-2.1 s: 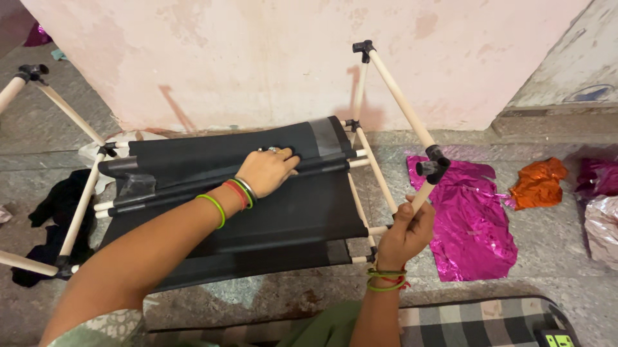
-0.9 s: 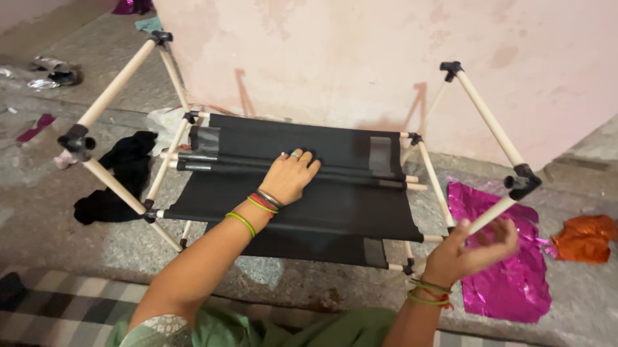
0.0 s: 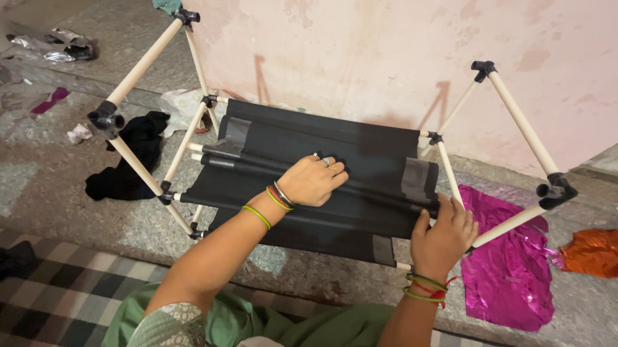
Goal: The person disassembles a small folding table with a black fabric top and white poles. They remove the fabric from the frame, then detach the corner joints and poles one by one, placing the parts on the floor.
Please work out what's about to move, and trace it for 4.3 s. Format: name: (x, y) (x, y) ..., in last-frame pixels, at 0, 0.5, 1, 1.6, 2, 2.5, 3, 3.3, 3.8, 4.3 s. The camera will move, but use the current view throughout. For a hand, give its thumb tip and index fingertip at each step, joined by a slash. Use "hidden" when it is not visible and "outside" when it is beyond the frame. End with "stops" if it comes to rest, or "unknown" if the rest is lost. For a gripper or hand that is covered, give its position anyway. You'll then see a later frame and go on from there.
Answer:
left hand: (329, 187)/(336, 179) (329, 186)/(336, 177) (328, 185)/(332, 178) (330, 187)/(332, 178) (328, 188)/(330, 179) (329, 193)/(331, 184) (331, 191)/(335, 181) (336, 178)/(338, 165) (335, 179)/(332, 168) (333, 167)/(328, 156)
right hand: (425, 210)/(441, 195) (436, 211)/(447, 199) (435, 213)/(446, 200) (436, 213)/(450, 197) (459, 216)/(463, 200) (395, 209)/(405, 197) (404, 207)/(408, 196) (401, 209)/(405, 198) stops

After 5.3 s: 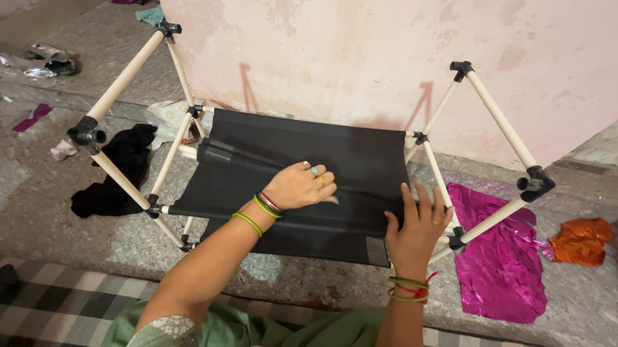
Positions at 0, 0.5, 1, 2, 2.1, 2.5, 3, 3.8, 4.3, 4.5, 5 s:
black fabric panel with two white rods: (304, 178) (284, 237) (273, 287) (273, 281) (273, 280) (270, 281) (268, 283) (267, 281) (264, 284) (267, 286) (261, 285)
left hand: (336, 200)/(323, 188) (243, 249)/(239, 227) (246, 290)/(243, 282) (243, 289)/(241, 275) (243, 288)/(240, 275) (243, 296)/(238, 284) (243, 295)/(242, 280) (241, 286)/(237, 269) (240, 291)/(235, 275) (248, 287)/(245, 279) (303, 336)/(315, 327)
right hand: (389, 211)/(403, 187) (375, 257)/(379, 243) (328, 287)/(325, 280) (307, 282)/(305, 272) (304, 284)/(305, 276) (298, 287)/(298, 286) (293, 293)/(303, 285) (288, 294)/(301, 288) (291, 293)/(298, 286) (293, 282)/(297, 276) (280, 278)/(282, 268)

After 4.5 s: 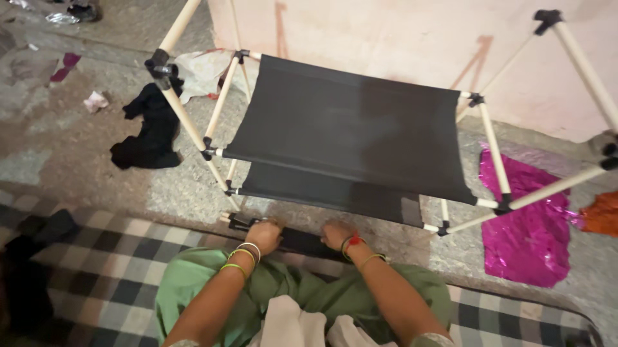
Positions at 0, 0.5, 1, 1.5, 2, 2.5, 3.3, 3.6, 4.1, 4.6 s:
black fabric panel with two white rods: (298, 240) (304, 258) (307, 255) (308, 244) (308, 245) (305, 248) (304, 249) (305, 245) (305, 248) (267, 261)
left hand: (281, 239)/(278, 232) (333, 287)/(343, 280) (322, 278)/(322, 258) (225, 156)/(195, 131) (203, 70)/(221, 80) (207, 75)/(218, 76) (205, 82)/(206, 68) (209, 84)/(215, 69) (211, 79)/(214, 66) (216, 100)/(232, 111)
right hand: (323, 238)/(327, 233) (316, 233)/(318, 224) (314, 249)/(318, 241) (310, 255)/(309, 245) (307, 256)/(305, 249) (306, 259)/(303, 249) (307, 261)/(305, 253) (307, 256)/(304, 247) (307, 258)/(304, 250) (277, 237)/(275, 233)

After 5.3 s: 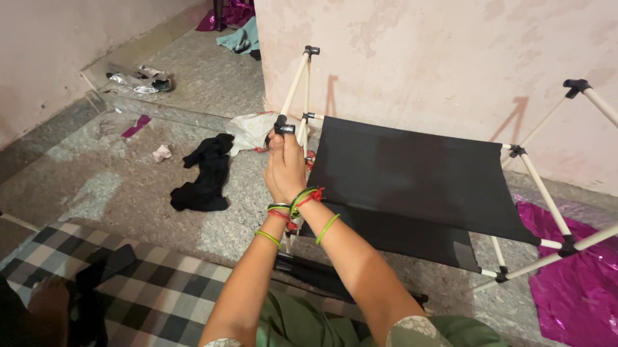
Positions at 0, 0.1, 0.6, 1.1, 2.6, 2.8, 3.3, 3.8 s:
left hand: (285, 155)/(278, 141) (287, 155)/(280, 145) (285, 160)/(284, 158) (286, 158)/(282, 154) (283, 155)/(283, 155) (288, 156)/(284, 148) (280, 155)/(277, 145) (285, 153)/(283, 148)
right hand: (277, 135)/(273, 138) (277, 134)/(272, 137) (276, 131)/(271, 137) (273, 138)/(271, 139) (278, 140)/(272, 142) (289, 136)/(277, 141) (290, 134)/(278, 144) (274, 144)/(271, 135)

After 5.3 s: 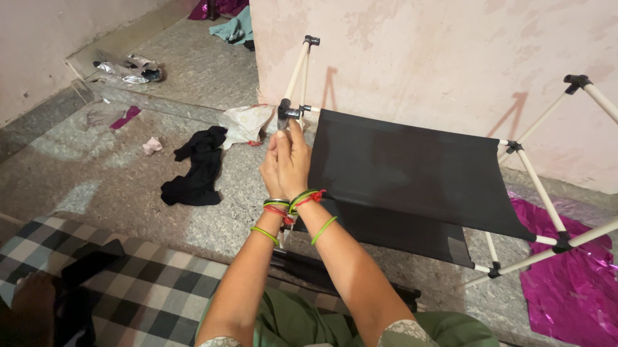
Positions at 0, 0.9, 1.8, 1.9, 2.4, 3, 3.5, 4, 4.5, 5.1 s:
white pole with black corner joints on both ends: (296, 72) (301, 80) (362, 71) (365, 68) (348, 73) (351, 46) (408, 145) (375, 227) (351, 255) (339, 255)
left hand: (288, 147)/(283, 139) (286, 148)/(285, 139) (290, 148)/(287, 156) (291, 149)/(288, 156) (289, 150)/(286, 157) (289, 149)/(286, 157) (289, 150)/(286, 158) (294, 190)/(268, 174) (300, 248)/(294, 234) (285, 241)/(283, 240)
right hand: (280, 134)/(282, 120) (287, 134)/(291, 127) (416, 108)/(413, 106) (415, 103)/(425, 100) (369, 102)/(374, 103) (378, 87)/(382, 87) (463, 195)/(452, 196) (427, 251)/(422, 257) (410, 251)/(399, 256) (399, 253)/(393, 259)

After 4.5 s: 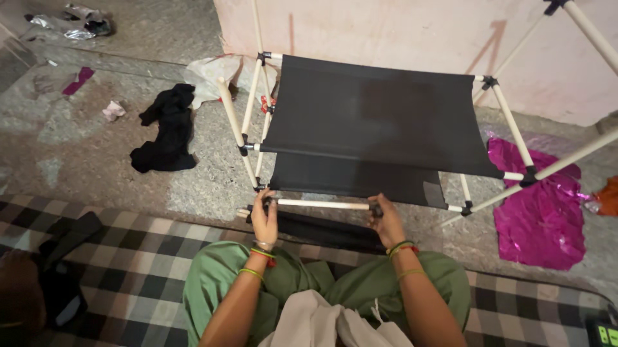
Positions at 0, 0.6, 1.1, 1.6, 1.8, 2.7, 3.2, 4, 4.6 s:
white pole with black corner joints on both ends: (323, 204) (312, 205) (314, 203) (318, 202) (321, 197) (311, 197) (313, 200) (325, 193) (331, 193)
left hand: (273, 201)/(266, 188) (260, 195)/(258, 195) (259, 198)/(260, 197) (266, 199)/(253, 184) (269, 195)/(260, 177) (266, 192)/(266, 188) (268, 195)/(269, 191) (275, 195)/(273, 189) (275, 194)/(278, 191)
right hand: (381, 197)/(371, 202) (370, 200)/(364, 205) (369, 202)/(368, 199) (372, 206)/(374, 196) (372, 200)/(375, 190) (363, 195)/(361, 189) (359, 196)/(361, 187) (375, 188)/(383, 178) (381, 187)/(386, 181)

